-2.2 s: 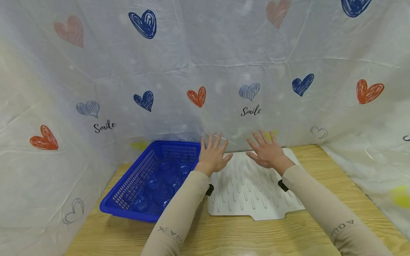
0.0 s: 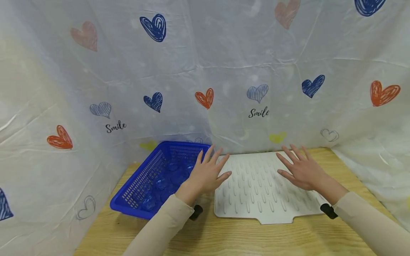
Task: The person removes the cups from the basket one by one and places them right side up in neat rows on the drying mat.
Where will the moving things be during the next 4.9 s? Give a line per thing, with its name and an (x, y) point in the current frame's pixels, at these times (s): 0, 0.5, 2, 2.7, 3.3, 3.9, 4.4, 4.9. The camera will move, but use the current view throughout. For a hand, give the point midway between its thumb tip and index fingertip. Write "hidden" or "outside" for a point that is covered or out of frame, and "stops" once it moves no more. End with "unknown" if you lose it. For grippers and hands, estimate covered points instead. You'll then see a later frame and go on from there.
right hand: (263, 161) (271, 165) (290, 181) (294, 191) (294, 197) stops

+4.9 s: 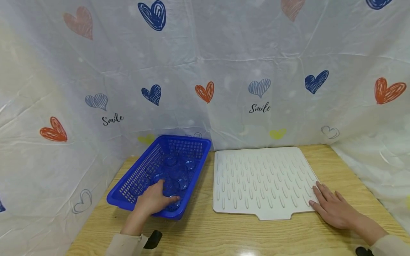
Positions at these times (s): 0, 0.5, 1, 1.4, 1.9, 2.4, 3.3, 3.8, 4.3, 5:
clear blue-tinted glass cup: (171, 194) (170, 195) (170, 194) (169, 191) (169, 185) (170, 181) (175, 172) (180, 167) (185, 164) (197, 158)
left hand: (161, 186) (161, 187) (162, 187) (160, 184) (161, 178) (163, 174) (167, 164) (171, 160) (176, 157) (187, 152)

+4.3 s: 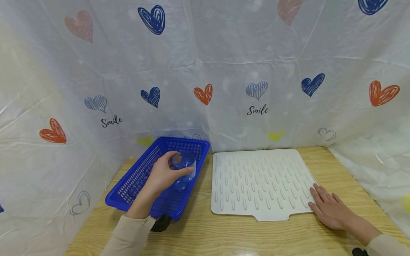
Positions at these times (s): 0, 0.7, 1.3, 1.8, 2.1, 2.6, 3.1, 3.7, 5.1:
clear blue-tinted glass cup: (183, 165) (195, 159) (204, 157) (214, 154) (219, 154) (227, 154) (238, 153) (247, 151) (262, 151)
left hand: (174, 158) (186, 153) (194, 150) (202, 148) (207, 148) (216, 148) (227, 148) (234, 146) (249, 146)

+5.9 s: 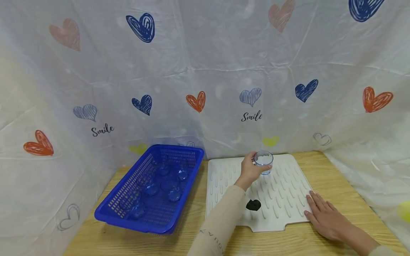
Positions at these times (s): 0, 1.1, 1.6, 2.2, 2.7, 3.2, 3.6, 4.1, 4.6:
clear blue-tinted glass cup: (264, 162) (271, 163) stops
left hand: (251, 157) (256, 157) (259, 157) (252, 156) (240, 153) (231, 155) (222, 159) (198, 164) (173, 171)

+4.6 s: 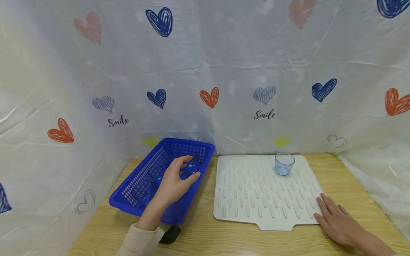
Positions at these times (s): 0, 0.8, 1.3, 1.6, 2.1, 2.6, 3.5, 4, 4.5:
left hand: (185, 164) (157, 171) (147, 174) (142, 176) (138, 179) (136, 180) (134, 182) (134, 185) (135, 186)

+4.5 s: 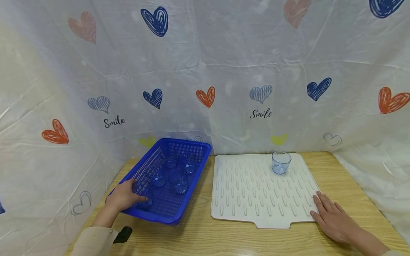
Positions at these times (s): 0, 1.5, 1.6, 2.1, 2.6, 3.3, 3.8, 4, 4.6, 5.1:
clear blue-tinted glass cup: (142, 195) (144, 189) (144, 188) (143, 185) (145, 182) (149, 179) (152, 177) (153, 177) (156, 173) (160, 169)
left hand: (132, 186) (135, 179) (135, 179) (135, 176) (138, 175) (142, 172) (146, 169) (147, 169) (151, 165) (153, 162)

